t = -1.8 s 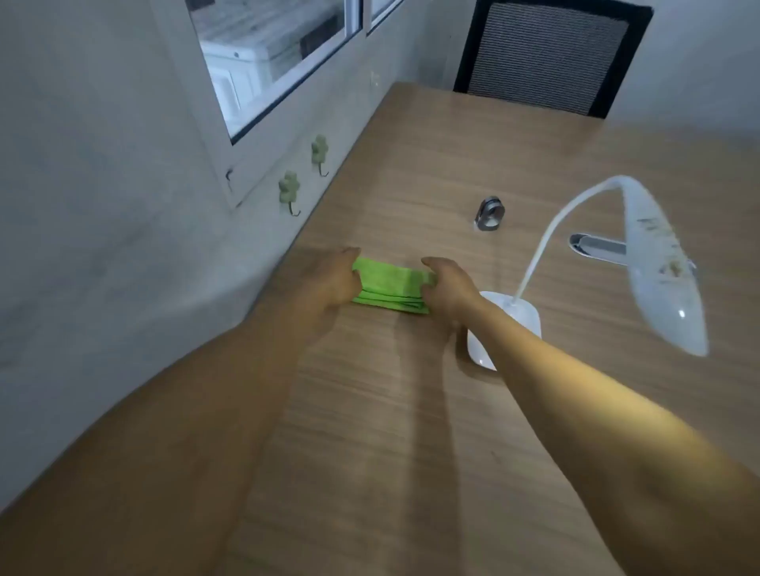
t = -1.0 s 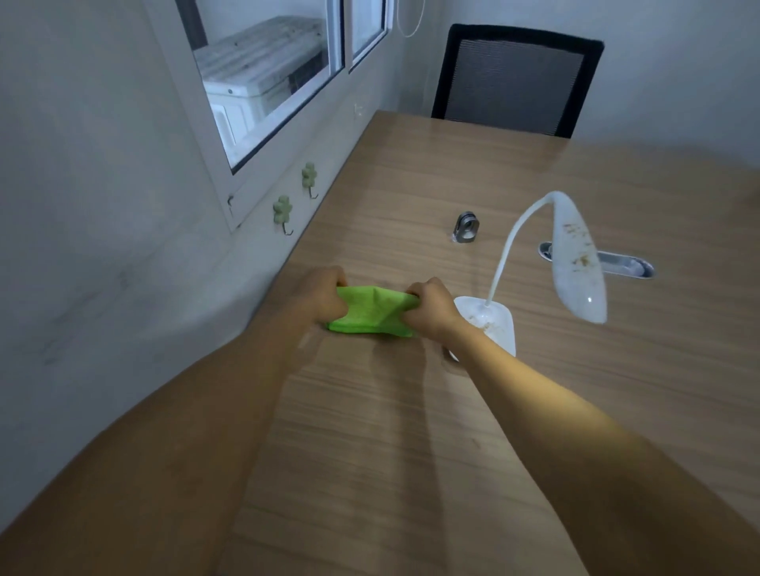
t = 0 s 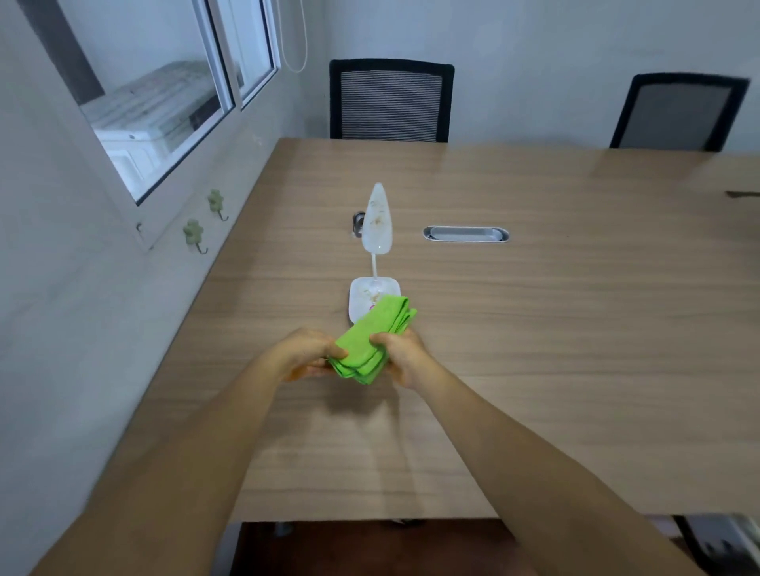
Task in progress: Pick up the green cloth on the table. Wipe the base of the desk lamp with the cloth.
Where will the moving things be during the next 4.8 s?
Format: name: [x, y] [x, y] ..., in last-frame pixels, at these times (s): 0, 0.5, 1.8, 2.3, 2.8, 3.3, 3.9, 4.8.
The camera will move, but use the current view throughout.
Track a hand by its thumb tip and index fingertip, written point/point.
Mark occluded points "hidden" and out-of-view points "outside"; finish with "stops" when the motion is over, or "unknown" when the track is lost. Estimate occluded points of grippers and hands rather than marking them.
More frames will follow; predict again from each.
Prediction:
green cloth: [372, 338] [414, 313] [368, 308] [361, 325] [361, 332] [353, 307] [359, 314] [397, 324]
left hand: [346, 355]/[348, 351] [326, 373]/[309, 349] [325, 378]/[309, 356] stops
right hand: [367, 341]/[367, 325] [439, 332]/[423, 310] [391, 324]/[379, 306] [389, 340]/[375, 324] [392, 356]/[378, 339] [378, 354]/[374, 339] [375, 323]/[362, 309] [425, 328]/[408, 318]

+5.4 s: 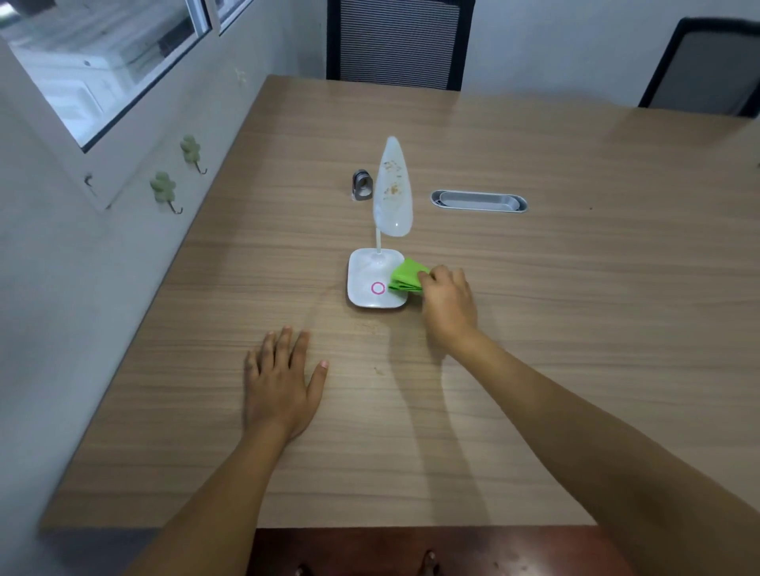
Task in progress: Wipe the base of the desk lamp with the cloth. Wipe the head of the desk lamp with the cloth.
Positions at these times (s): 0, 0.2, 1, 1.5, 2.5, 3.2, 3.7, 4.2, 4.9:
green cloth: [411, 278] [368, 277] [327, 249] [316, 276] [432, 135] [397, 200] [385, 198] [395, 190] [460, 165]
left hand: [320, 364]/[301, 340] [320, 364]/[301, 339] [320, 364]/[301, 340] [319, 364]/[301, 339] [392, 126]/[398, 130] [395, 139]/[405, 136] stops
right hand: [434, 292]/[425, 275] [384, 295]/[382, 287] [347, 261]/[344, 256] [344, 285]/[342, 292] [481, 155]/[457, 123] [458, 215]/[422, 198] [447, 208]/[412, 187] [460, 197]/[421, 177] [517, 187]/[483, 159]

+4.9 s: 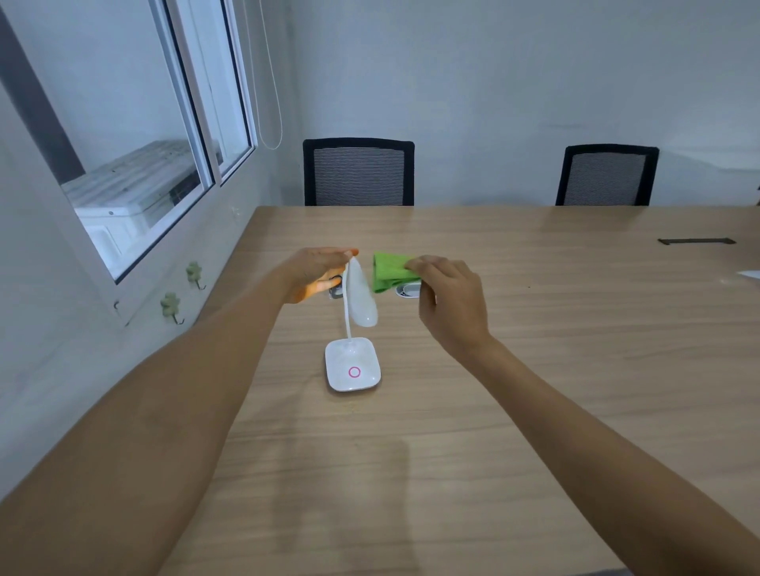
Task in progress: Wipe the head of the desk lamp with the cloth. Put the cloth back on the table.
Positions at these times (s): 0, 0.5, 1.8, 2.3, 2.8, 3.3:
green cloth: [394, 271] [383, 270] [385, 277] [402, 330] [300, 379] [256, 372]
left hand: [354, 256]/[359, 253] [356, 258]/[361, 253] [354, 259]/[361, 254] [339, 255]/[343, 255] [252, 429]/[243, 406] [245, 449]/[237, 420]
right hand: [434, 282]/[410, 265] [424, 285]/[399, 266] [429, 294]/[407, 273] [438, 345]/[420, 331] [333, 385]/[315, 381] [280, 382]/[279, 383]

